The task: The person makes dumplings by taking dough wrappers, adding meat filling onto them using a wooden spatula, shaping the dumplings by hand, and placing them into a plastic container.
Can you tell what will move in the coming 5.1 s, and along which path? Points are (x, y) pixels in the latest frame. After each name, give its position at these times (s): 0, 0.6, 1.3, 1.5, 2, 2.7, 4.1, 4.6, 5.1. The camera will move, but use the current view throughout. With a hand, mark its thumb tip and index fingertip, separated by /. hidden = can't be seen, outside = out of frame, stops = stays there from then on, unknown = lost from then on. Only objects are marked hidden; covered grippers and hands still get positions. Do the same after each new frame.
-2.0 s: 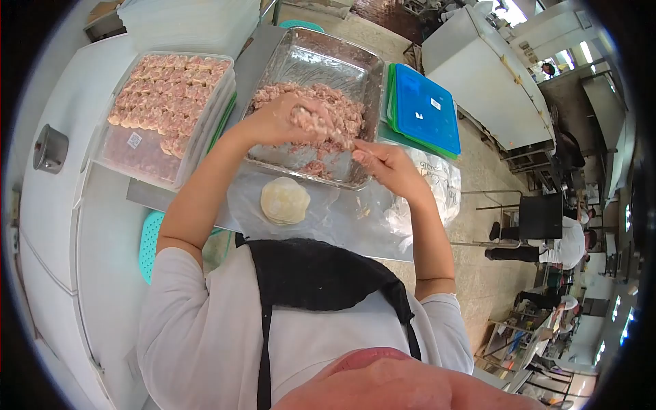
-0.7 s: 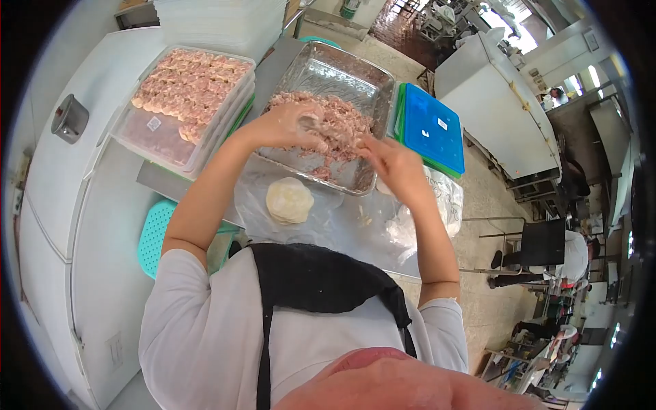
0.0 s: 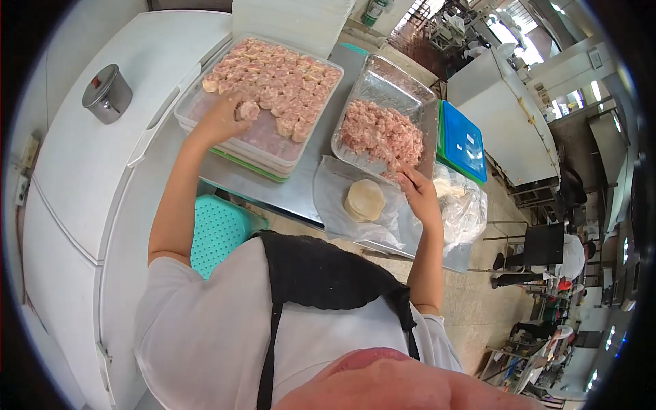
wooden spatula: (395, 169) (395, 164) (422, 167) (413, 185) (410, 180) (430, 145) (430, 153) stops
meat dumpling in round wrapper: (247, 111) (260, 108) hidden hidden hidden hidden hidden hidden hidden
meat dumpling in round wrapper: (366, 199) (366, 199) (371, 198) (352, 190) (359, 180) (397, 108) (386, 134) (399, 145) (394, 133)
left hand: (250, 122)/(249, 91) (267, 120)/(276, 89) (381, 200)/(383, 192) (365, 189)/(362, 185) (375, 176)/(370, 174) (400, 100)/(400, 101) (403, 110)/(403, 111) (423, 157)/(427, 142) (418, 144)/(406, 119)
right hand: (398, 173)/(398, 164) (412, 177)/(416, 183) (430, 176)/(431, 178) (428, 184)/(430, 186) (427, 182)/(431, 186) (436, 147)/(422, 153) (446, 160)/(441, 151) (441, 159)/(432, 153) (438, 159)/(436, 153)

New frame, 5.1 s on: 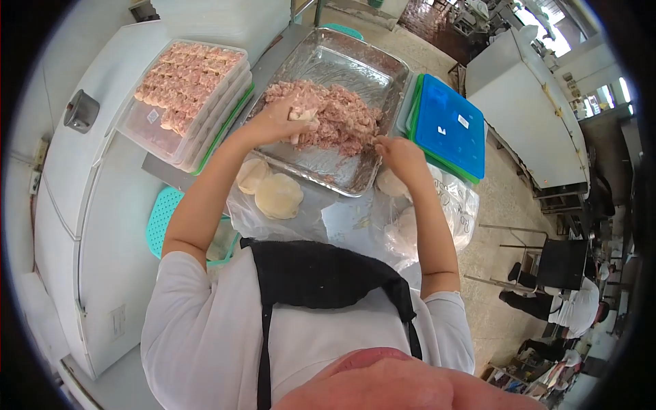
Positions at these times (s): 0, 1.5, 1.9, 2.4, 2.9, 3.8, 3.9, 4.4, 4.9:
wooden spatula: (363, 138) (280, 181) (291, 199) (383, 246) (352, 248) (339, 185) (345, 181) (317, 175) (326, 161)
teal plastic stool: (169, 221) (169, 221) (169, 221) (169, 221) (169, 221) (186, 230) (190, 241) (213, 271) (213, 271)
meat dumpling in round wrapper: (302, 114) (152, 117) (163, 115) hidden hidden hidden hidden hidden hidden
left hand: (311, 124)/(307, 94) (151, 121)/(152, 99) (164, 117)/(163, 89) (137, 194)/(129, 181) (172, 245)/(179, 243) (195, 245)/(201, 240) (199, 263)/(205, 259) (172, 261)/(171, 261) (192, 244)/(185, 246)
right hand: (381, 144)/(382, 136) (278, 210)/(284, 196) (288, 225)/(294, 212) (395, 274)/(381, 275) (377, 266)/(369, 274) (357, 205)/(352, 215) (364, 202)/(355, 212) (339, 194)/(333, 204) (346, 176)/(338, 188)

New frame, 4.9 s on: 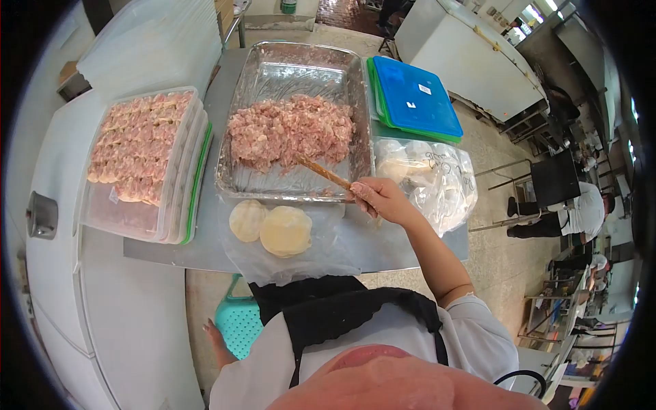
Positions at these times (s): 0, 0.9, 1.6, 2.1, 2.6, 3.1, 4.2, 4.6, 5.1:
wooden spatula: (327, 174) (313, 143) (325, 143) (323, 146) (317, 145) (312, 149) (291, 159) (332, 104) (329, 161)
meat dumpling in round wrapper: hidden hidden hidden (253, 258) (296, 229) (282, 215) (235, 130) (229, 132) (235, 132)
left hand: (206, 313)/(200, 318) (237, 279)/(238, 277) (176, 271)/(177, 267) (265, 259)/(268, 249) (299, 233)/(294, 223) (287, 218)/(292, 210) (222, 123)/(222, 116) (218, 120)/(226, 114) (224, 122)/(234, 116)
right hand: (356, 182)/(350, 198) (333, 156)/(329, 173) (340, 155)/(336, 170) (338, 157)/(334, 170) (334, 160)/(330, 174) (333, 164)/(327, 175) (292, 158)/(307, 150) (345, 101)/(354, 103) (345, 153)/(358, 149)

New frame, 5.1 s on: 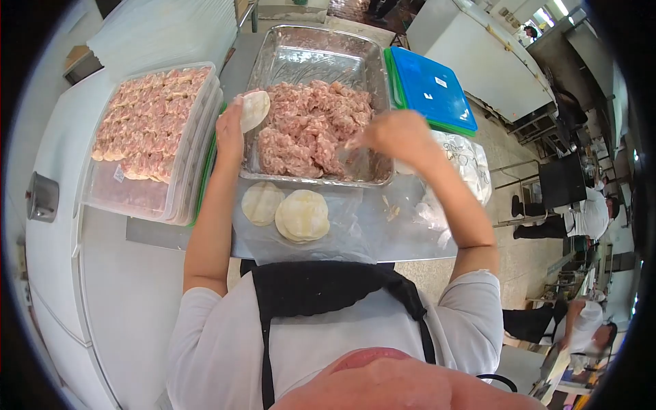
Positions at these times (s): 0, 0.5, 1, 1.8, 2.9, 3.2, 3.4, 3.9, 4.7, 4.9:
wooden spatula: (352, 143) (326, 94) (341, 130) (363, 123) (332, 167) (338, 109) (328, 131) (336, 139) (364, 152) (350, 158)
meat dumpling in round wrapper: (253, 110) (250, 104) (255, 115) (257, 116) (251, 112) (312, 117) (291, 118) (289, 121) (300, 149) (282, 146)
left hand: (243, 98)/(252, 94) (240, 96)/(244, 89) (255, 101)/(257, 94) (251, 104)/(255, 95) (244, 103)/(249, 90) (290, 96)/(305, 88) (248, 100)/(287, 93) (265, 89)/(289, 93) (321, 173)/(322, 128) (307, 160)/(311, 128)
right hand: (368, 136)/(382, 133) (338, 91)/(343, 92) (375, 138)/(380, 135) (374, 122)/(378, 124) (349, 170)/(357, 175) (355, 120)/(345, 121) (354, 142)/(350, 127) (360, 154)/(354, 142) (387, 169)/(383, 159) (363, 179)/(362, 166)

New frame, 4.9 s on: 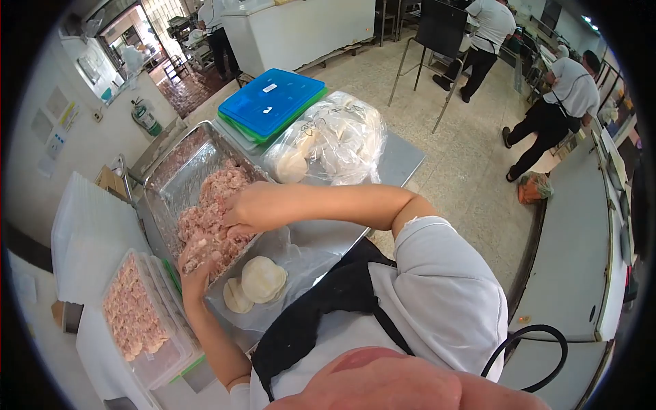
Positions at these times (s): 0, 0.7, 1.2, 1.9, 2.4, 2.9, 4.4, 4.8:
wooden spatula: (217, 232) (222, 204) (220, 230) (217, 209) (207, 211) (222, 203) (225, 203) (229, 204)
meat dumpling in round wrapper: (195, 259) (194, 257) (192, 259) (185, 251) (186, 252) (129, 323) hidden hidden
left hand: (212, 253)/(201, 231) (207, 249)/(196, 235) (207, 251)/(199, 240) (196, 244)/(179, 230) (200, 247)/(180, 233) (142, 321)/(128, 316) (131, 379)/(119, 370) (132, 380)/(120, 374)
right hand: (236, 234)/(231, 226) (241, 216)/(235, 210) (235, 224)/(228, 219) (243, 201)/(235, 198) (231, 203)/(218, 196) (230, 204)/(223, 202) (233, 206)/(230, 202) (233, 208)/(231, 205)

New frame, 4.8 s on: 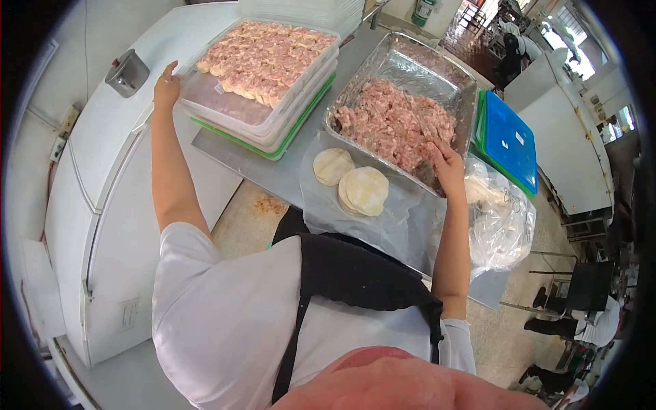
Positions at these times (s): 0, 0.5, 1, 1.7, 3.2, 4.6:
wooden spatula: (430, 137) (413, 111) (422, 116) (421, 118) (416, 120) (414, 121)
left hand: (176, 72)/(176, 58) (382, 140)/(392, 112) (262, 108)/(260, 79) (236, 98)/(240, 56) (223, 95)/(230, 54) (249, 106)/(260, 78)

